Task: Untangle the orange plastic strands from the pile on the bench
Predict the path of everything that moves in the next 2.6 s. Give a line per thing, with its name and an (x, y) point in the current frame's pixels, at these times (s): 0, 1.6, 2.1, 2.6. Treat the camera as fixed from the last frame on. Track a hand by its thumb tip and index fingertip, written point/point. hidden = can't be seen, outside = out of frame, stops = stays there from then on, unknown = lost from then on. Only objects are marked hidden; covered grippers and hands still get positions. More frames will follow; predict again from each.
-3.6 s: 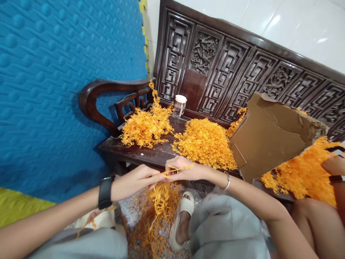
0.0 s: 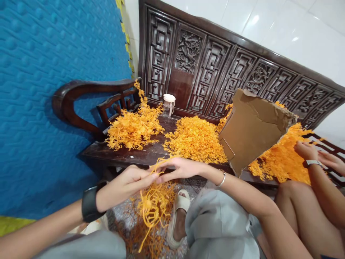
bunch of branching orange plastic strands: (154, 194) (129, 195) (135, 185) (141, 174)
left hand: (157, 176)/(137, 190) (120, 188)/(127, 191) unknown
right hand: (159, 184)/(148, 176) (207, 140)/(207, 143) (200, 133)/(200, 133) (193, 132)/(193, 132)

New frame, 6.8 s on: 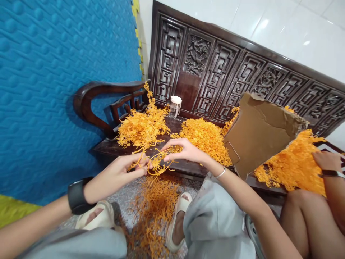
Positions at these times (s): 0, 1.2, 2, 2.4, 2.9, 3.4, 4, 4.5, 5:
bunch of branching orange plastic strands: (155, 163) (161, 178) (157, 178) (155, 178) (161, 184) (165, 183) (166, 189) (166, 198) (163, 198)
right hand: (164, 160)/(161, 154) (168, 165)/(169, 162) (159, 176)/(154, 163) (157, 181)/(156, 172) (174, 165)/(178, 171) (178, 165)/(183, 170) (164, 180)/(164, 177) (175, 169)/(179, 171) (198, 134)/(198, 139)

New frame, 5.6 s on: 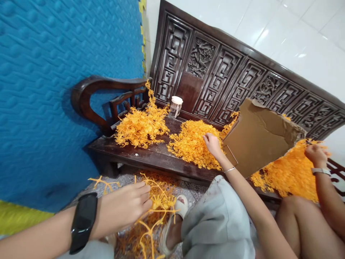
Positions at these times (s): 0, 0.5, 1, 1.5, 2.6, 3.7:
bunch of branching orange plastic strands: (159, 201) (162, 196) (166, 188) (173, 184) (164, 201) (171, 181)
left hand: (150, 206)/(144, 211) (152, 202)/(146, 208) (155, 191)/(155, 190) (161, 187)/(162, 185) (164, 217)/(151, 226) (161, 187)/(158, 190)
right hand: (204, 136)/(204, 140) (204, 134)/(204, 136) (201, 137)/(202, 137) (174, 171)/(162, 164) (194, 140)/(195, 142) (183, 174)/(170, 165)

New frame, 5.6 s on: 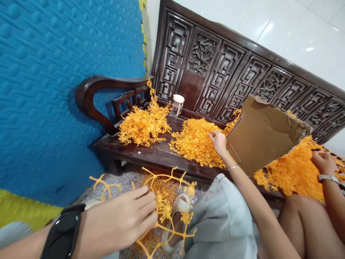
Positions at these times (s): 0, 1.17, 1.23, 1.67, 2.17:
bunch of branching orange plastic strands: (164, 205) (169, 194) (169, 194) (170, 193) (159, 195)
left hand: (155, 216)/(150, 221) (168, 209)/(157, 207) (169, 210)/(157, 209) (172, 205)/(158, 209) (157, 210)/(143, 218)
right hand: (210, 134)/(210, 134) (187, 153)/(187, 162) (187, 153)/(190, 162) (188, 147)/(196, 157) (214, 132)/(213, 138)

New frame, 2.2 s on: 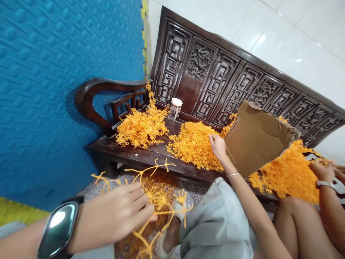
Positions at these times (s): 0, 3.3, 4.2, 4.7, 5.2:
bunch of branching orange plastic strands: (156, 196) hidden (156, 185) (162, 160) (171, 177)
right hand: (210, 135)/(209, 141) (205, 136)/(205, 140) (164, 168)/(165, 170) (172, 142)/(171, 146) (201, 129)/(201, 134)

